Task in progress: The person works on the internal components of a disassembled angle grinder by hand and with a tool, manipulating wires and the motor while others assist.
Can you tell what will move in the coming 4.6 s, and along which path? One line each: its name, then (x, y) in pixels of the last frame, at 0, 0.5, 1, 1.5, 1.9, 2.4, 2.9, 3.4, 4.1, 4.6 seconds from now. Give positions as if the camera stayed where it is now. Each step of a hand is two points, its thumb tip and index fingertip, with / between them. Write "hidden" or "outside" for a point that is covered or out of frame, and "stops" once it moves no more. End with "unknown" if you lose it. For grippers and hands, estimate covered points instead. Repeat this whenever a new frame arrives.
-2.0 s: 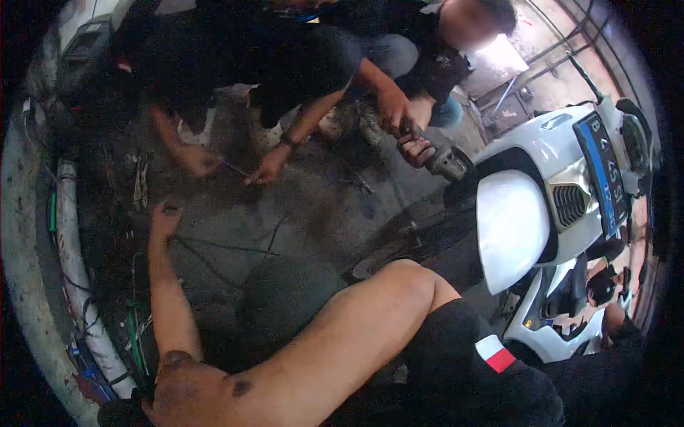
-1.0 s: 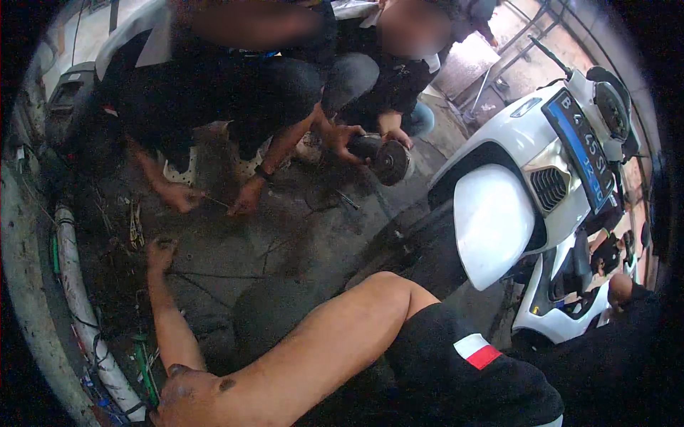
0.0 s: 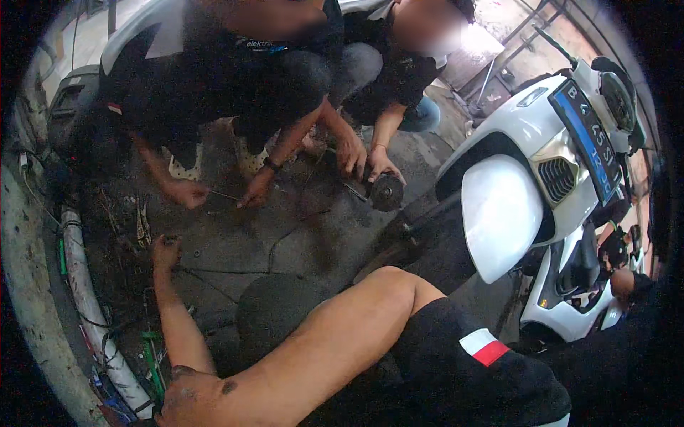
left hand: (180, 238)/(173, 235) (178, 239)/(171, 237) (178, 238)/(173, 235) (177, 238)/(167, 234) (177, 236)/(168, 233) (175, 236)/(169, 234) (177, 238)/(167, 235) (119, 248)/(116, 253) (129, 248)/(130, 252) (120, 247)/(122, 250)
right hand: (220, 409)/outside (220, 405)/(201, 422) (219, 405)/(199, 420) (219, 407)/(200, 421) (225, 412)/(204, 425) (223, 421)/outside outside/(155, 426) outside outside outside

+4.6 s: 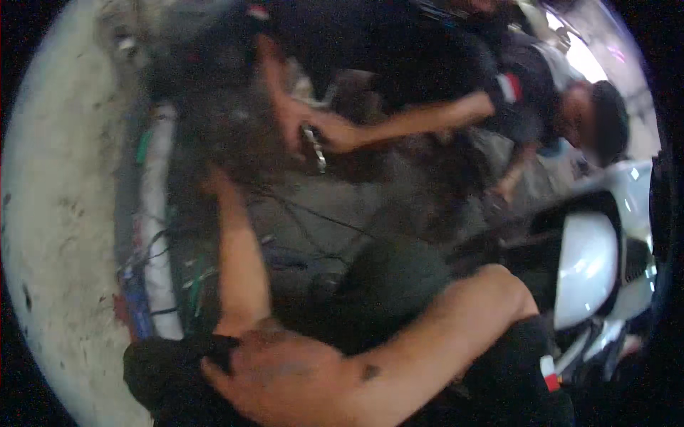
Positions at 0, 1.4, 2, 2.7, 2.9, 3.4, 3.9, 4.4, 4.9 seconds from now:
black power cord: (312, 213) (291, 210) (357, 235) hidden hidden hidden hidden hidden hidden
right hand: (251, 389)/(213, 365) (226, 384)/(196, 389) (246, 229)/(262, 183) (224, 297)/(195, 250) (226, 304)/(214, 271) (230, 299)/(188, 243) (241, 313)/(192, 242) (236, 315)/(197, 250) (241, 332)/(200, 252)

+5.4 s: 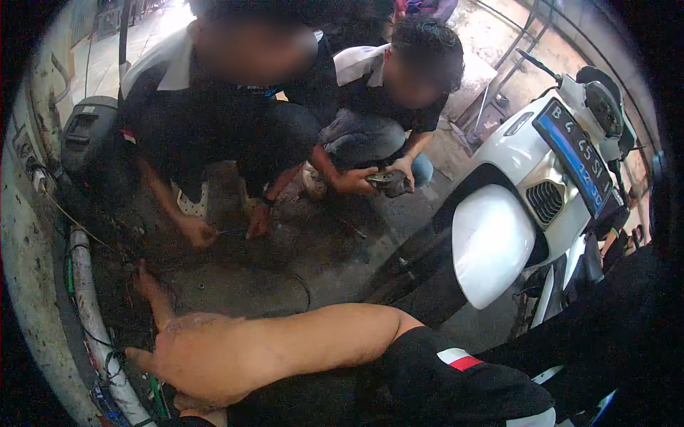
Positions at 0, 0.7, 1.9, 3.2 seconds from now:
right hand: (198, 400)/(137, 348) (196, 401)/(137, 349) (190, 370)/(159, 343) outside

